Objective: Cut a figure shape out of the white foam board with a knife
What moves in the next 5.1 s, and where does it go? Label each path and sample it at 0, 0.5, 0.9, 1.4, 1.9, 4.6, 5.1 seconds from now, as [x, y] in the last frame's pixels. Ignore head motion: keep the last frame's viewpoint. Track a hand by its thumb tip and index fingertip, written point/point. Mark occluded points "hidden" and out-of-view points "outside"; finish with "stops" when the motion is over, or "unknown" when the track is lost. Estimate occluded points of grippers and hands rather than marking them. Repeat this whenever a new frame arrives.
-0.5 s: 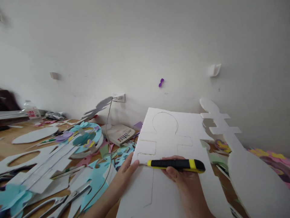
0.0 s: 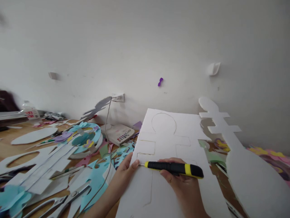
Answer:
white foam board with figure outline: [168, 174] [168, 174] [168, 176] [169, 178] [169, 180] [164, 169] [164, 171]
black and yellow utility knife: [172, 168] [172, 170] [168, 167] [166, 164] [162, 166] hidden hidden
left hand: [140, 158]/[141, 150] [142, 160]/[143, 152] [145, 161]/[144, 156] [148, 167]/[148, 161] [150, 170]/[149, 165] [137, 157]/[138, 152] unknown
right hand: [159, 171]/[165, 163] [157, 173]/[162, 164] [152, 171]/[156, 165] [154, 167]/[157, 166] [152, 171]/[154, 170] [193, 158]/[193, 165] [194, 157]/[195, 165]

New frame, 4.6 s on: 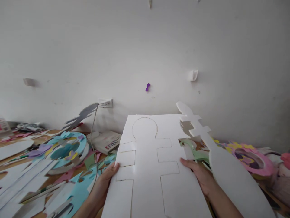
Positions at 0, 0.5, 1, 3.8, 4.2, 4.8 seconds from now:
white foam board with figure outline: [152, 173] [152, 175] [155, 172] [149, 175] [146, 177] [143, 178]

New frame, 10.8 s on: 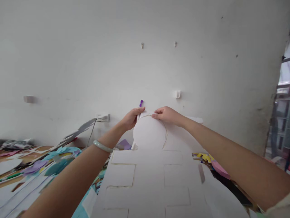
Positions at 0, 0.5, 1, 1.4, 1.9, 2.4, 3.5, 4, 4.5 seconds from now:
white foam board with figure outline: [154, 179] [155, 178] [158, 178] [160, 178] [160, 178] [158, 177] stops
left hand: [147, 108]/[146, 114] [147, 110]/[153, 118] unknown
right hand: [151, 116]/[153, 120] [154, 117]/[156, 121] [156, 115]/[159, 121] [150, 115]/[160, 119] [152, 117]/[158, 118] [159, 119]/[168, 122] [158, 118]/[166, 123] [158, 117]/[165, 123] [157, 119]/[162, 125]

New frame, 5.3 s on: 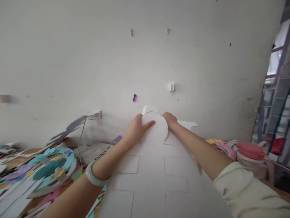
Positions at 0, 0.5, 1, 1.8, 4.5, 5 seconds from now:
white foam board with figure outline: [153, 171] [150, 172] [149, 172] [146, 172] [151, 170] [155, 170]
black and yellow utility knife: hidden hidden hidden hidden [201, 126] [185, 132]

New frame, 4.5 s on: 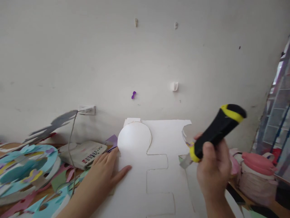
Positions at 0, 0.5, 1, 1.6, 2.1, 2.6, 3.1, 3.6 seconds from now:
black and yellow utility knife: [215, 134] [193, 140] [189, 140] [212, 148] [206, 144] [220, 153] [209, 147] [204, 145]
left hand: [128, 165]/[120, 151] [130, 167]/[122, 152] [128, 168]/[119, 151] [120, 170]/[111, 151] [119, 171]/[110, 152] [120, 171]/[109, 151] [121, 170]/[111, 151] [121, 170]/[112, 151]
right hand: [204, 143]/[199, 138] [190, 145]/[183, 140] [183, 145]/[180, 137] [192, 151]/[191, 149] [182, 153]/[187, 152] [183, 157]/[190, 163] [179, 154]/[186, 163] [174, 154]/[180, 161]

